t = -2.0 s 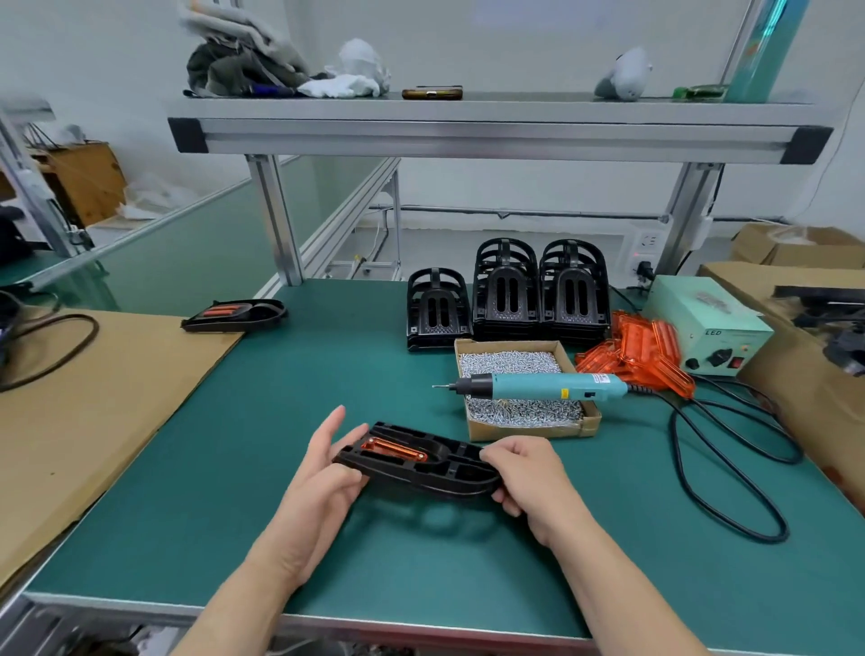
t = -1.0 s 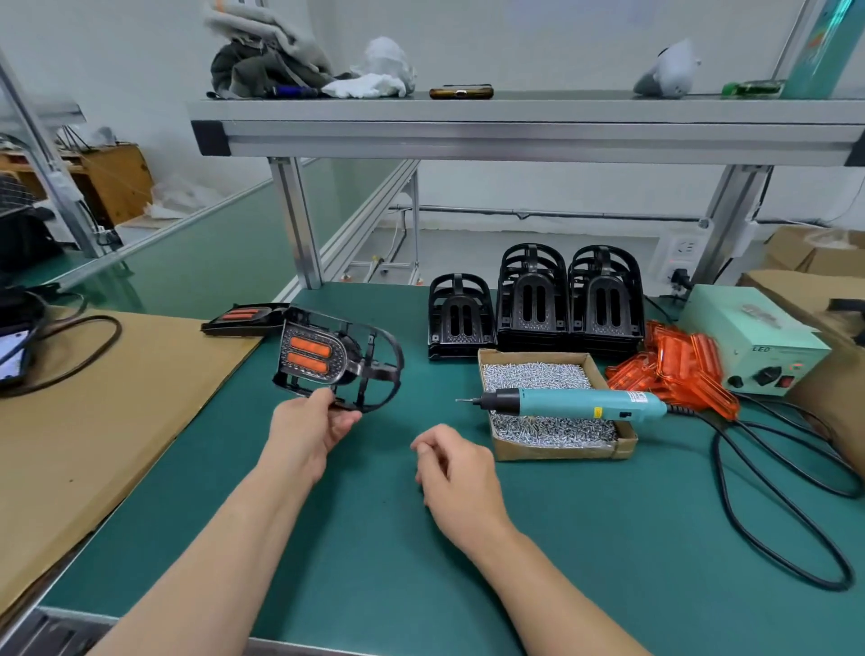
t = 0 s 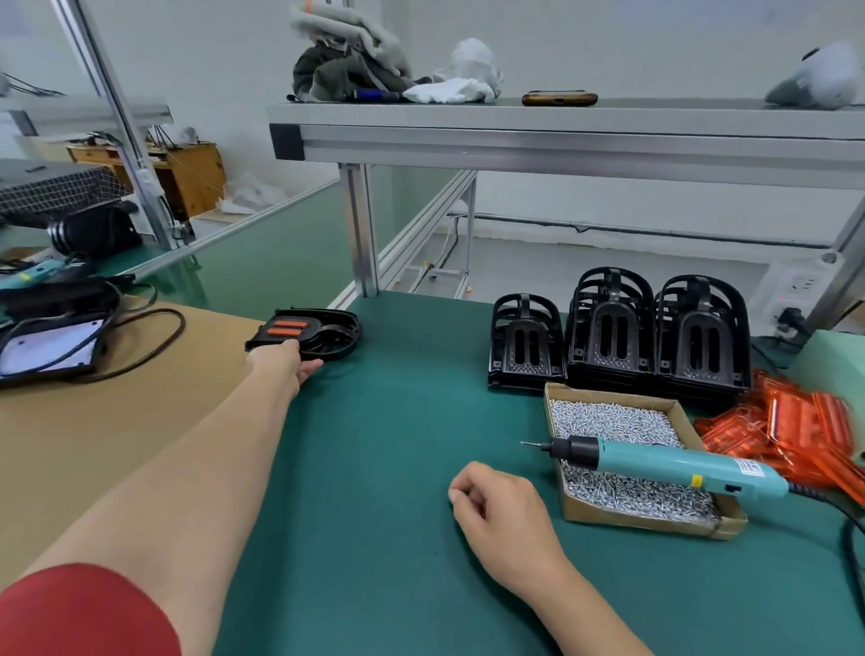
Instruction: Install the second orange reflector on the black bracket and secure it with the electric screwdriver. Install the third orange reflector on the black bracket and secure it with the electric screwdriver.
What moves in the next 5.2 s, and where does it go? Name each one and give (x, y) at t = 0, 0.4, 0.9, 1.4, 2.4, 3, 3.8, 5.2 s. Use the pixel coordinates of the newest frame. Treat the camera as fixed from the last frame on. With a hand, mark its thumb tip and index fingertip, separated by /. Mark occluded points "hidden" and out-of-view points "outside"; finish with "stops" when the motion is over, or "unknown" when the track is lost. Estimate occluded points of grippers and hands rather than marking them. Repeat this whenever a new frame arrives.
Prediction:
black plastic bracket: (526, 339) (526, 339) (526, 339) (526, 339) (526, 339) (517, 334) (527, 348) (654, 538)
left hand: (295, 350)/(284, 340) (278, 351)/(282, 355) (292, 356)/(299, 364) (357, 388)/(368, 405) (447, 455)/(439, 481) (453, 461)/(443, 482) (452, 459)/(444, 481) (516, 478)/(540, 457)
right hand: (456, 490)/(460, 503) (457, 489)/(459, 501) (459, 487)/(458, 498) (461, 487)/(457, 497) (509, 367)/(504, 366) (533, 369)/(524, 354) (514, 371)/(521, 364) (627, 584)/(628, 509)

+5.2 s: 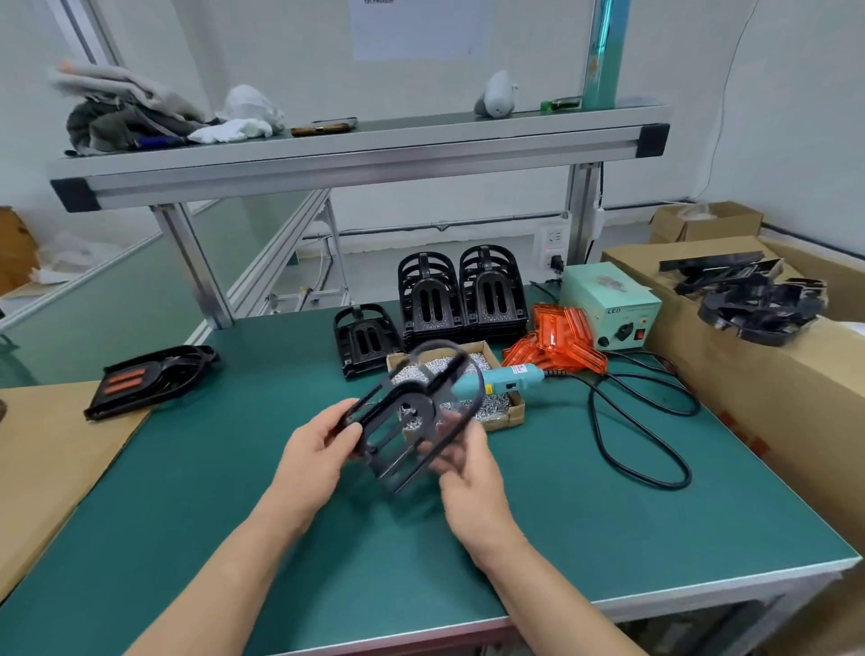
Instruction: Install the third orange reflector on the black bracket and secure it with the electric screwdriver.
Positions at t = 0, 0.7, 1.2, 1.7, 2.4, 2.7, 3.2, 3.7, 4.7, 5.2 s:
black plastic bracket: (412, 417) (410, 499) (396, 479) stops
orange reflector: hidden hidden hidden (555, 341) (419, 423) (405, 451) (400, 464) (399, 464) (372, 475) (398, 462)
left hand: (358, 428)/(371, 405) (373, 465)/(384, 443) (371, 465)/(382, 445) (375, 464)/(390, 448) (368, 465)/(373, 434) (375, 471)/(376, 425) (375, 463)/(379, 487) (370, 454)/(377, 489) (367, 459)/(374, 462) (349, 461)/(362, 450)
right hand: (452, 474)/(435, 419) (481, 448)/(453, 424) (546, 325)/(562, 323) (542, 332)/(569, 341) (418, 446)/(417, 406) (404, 470)/(409, 439) (419, 452)/(410, 436) (434, 472)/(417, 443) (370, 485)/(367, 453) (414, 463)/(419, 447)

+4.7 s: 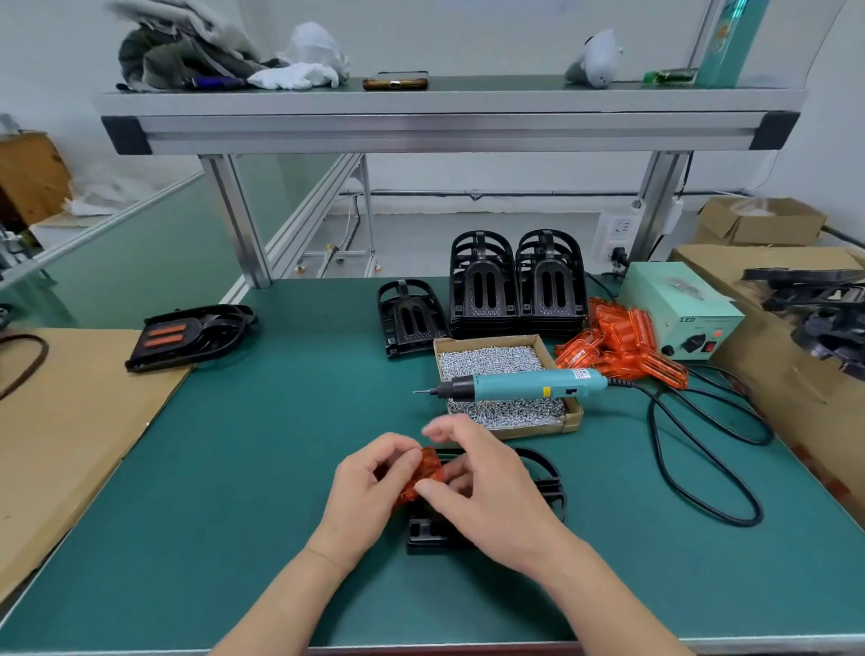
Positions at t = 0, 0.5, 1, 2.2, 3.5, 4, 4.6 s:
orange reflector: (423, 473) (450, 462) (451, 488) (457, 501) stops
teal electric screwdriver: (522, 385) (522, 385) (522, 385) (523, 367) (597, 357) (604, 355) (603, 349)
left hand: (416, 453)/(424, 459) (395, 452)/(412, 444) (428, 475)/(438, 481) (431, 457)/(428, 455) (478, 404)/(483, 410) (485, 398)/(489, 391) (463, 433)/(456, 421)
right hand: (423, 486)/(423, 453) (467, 466)/(474, 450) (462, 496)/(472, 489) (526, 344)/(514, 364) (593, 316)/(573, 327) (577, 322)/(591, 328) (580, 309)/(587, 320)

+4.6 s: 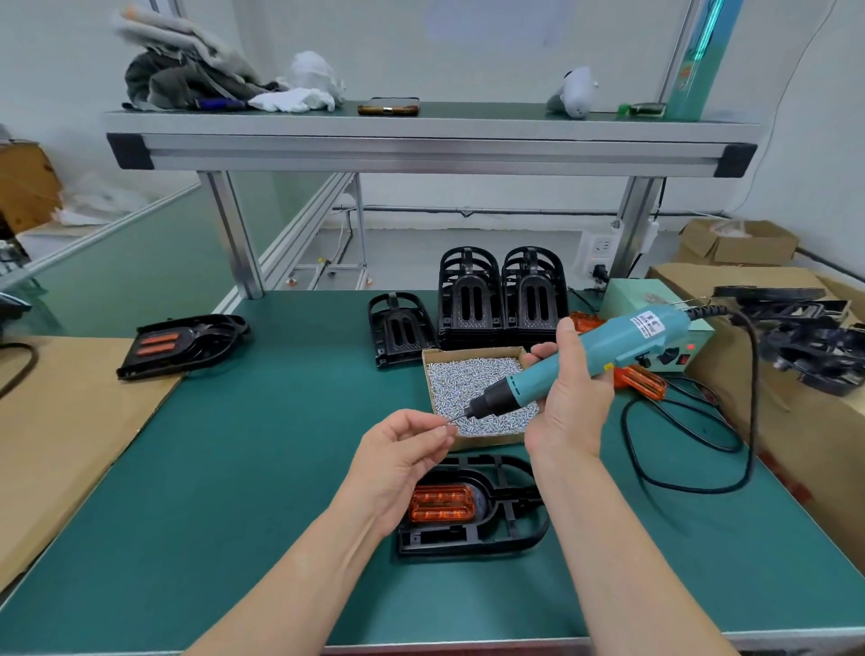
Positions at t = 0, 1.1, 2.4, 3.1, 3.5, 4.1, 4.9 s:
teal electric screwdriver: (580, 358) (567, 377) (556, 374) (524, 368) (534, 375) (592, 369) (591, 373)
left hand: (448, 437)/(442, 427) (442, 432)/(443, 426) (455, 515)/(447, 494) (457, 515)/(447, 493) (457, 516)/(447, 493) (448, 437)/(445, 438) (453, 418)/(463, 416)
right hand: (557, 320)/(565, 331) (551, 343)/(557, 349) (514, 362)/(524, 368) (482, 369)/(490, 375) (490, 369)/(499, 377) (563, 340)/(569, 353) (562, 343)/(566, 358)

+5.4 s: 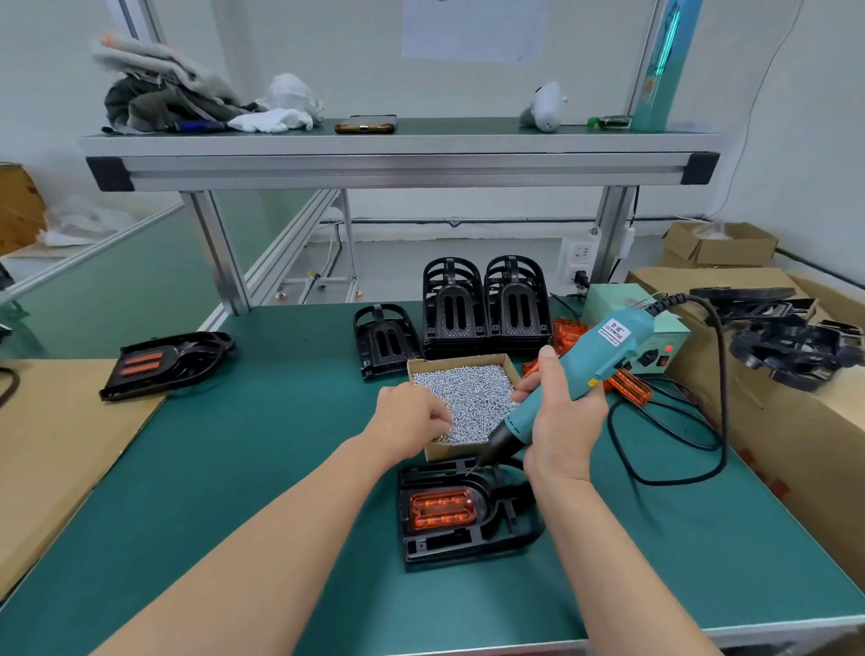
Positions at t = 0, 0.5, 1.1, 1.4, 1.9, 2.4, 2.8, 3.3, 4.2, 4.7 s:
teal electric screwdriver: (573, 377) (571, 379) (536, 382) (529, 384) (524, 383) (531, 395) (533, 389) (537, 393) (516, 381) (483, 384)
left hand: (444, 419)/(448, 426) (423, 448)/(423, 438) (412, 493)/(417, 485) (414, 493)/(415, 484) (418, 492)/(416, 486) (414, 484)/(413, 429) (413, 487)/(426, 425) (412, 476)/(398, 417) (439, 556)/(391, 433) (439, 566)/(388, 436)
right hand: (544, 349)/(548, 360) (547, 347)/(551, 361) (513, 348)/(518, 361) (504, 351)/(510, 367) (498, 355)/(504, 369) (512, 363)/(514, 372) (510, 358)/(513, 372) (518, 360)/(521, 374) (484, 358)/(494, 370) (445, 370)/(453, 381)

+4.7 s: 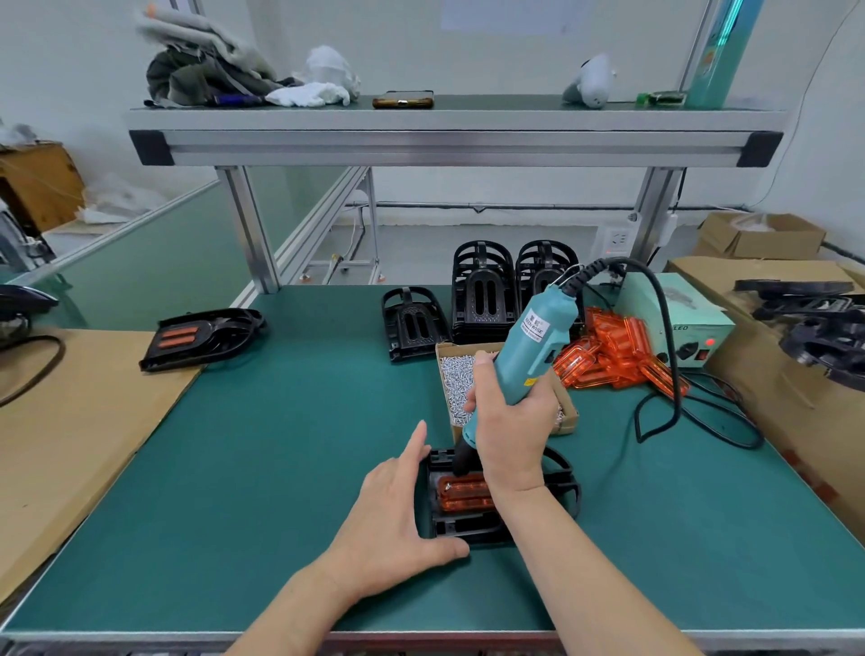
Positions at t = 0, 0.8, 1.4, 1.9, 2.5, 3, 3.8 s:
black plastic bracket: (497, 496) (497, 496) (497, 496) (497, 496) (498, 489) (472, 484) (428, 430)
orange reflector: (465, 492) (465, 492) (465, 492) (465, 492) (471, 485) (454, 479) (399, 434)
teal electric screwdriver: (519, 369) (487, 361) (555, 344) (623, 422) (609, 427) (605, 431) (591, 430)
left hand: (467, 548)/(418, 417) (469, 544)/(412, 414) (465, 544)/(414, 418) (459, 540)/(419, 420) (477, 539)/(478, 499) (447, 514)/(455, 491) (378, 455)/(385, 413)
right hand: (481, 354)/(488, 365) (446, 362)/(456, 378) (523, 320)/(532, 328) (636, 401)/(629, 416) (618, 409)/(610, 421) (620, 415)/(605, 423) (598, 415)/(592, 426)

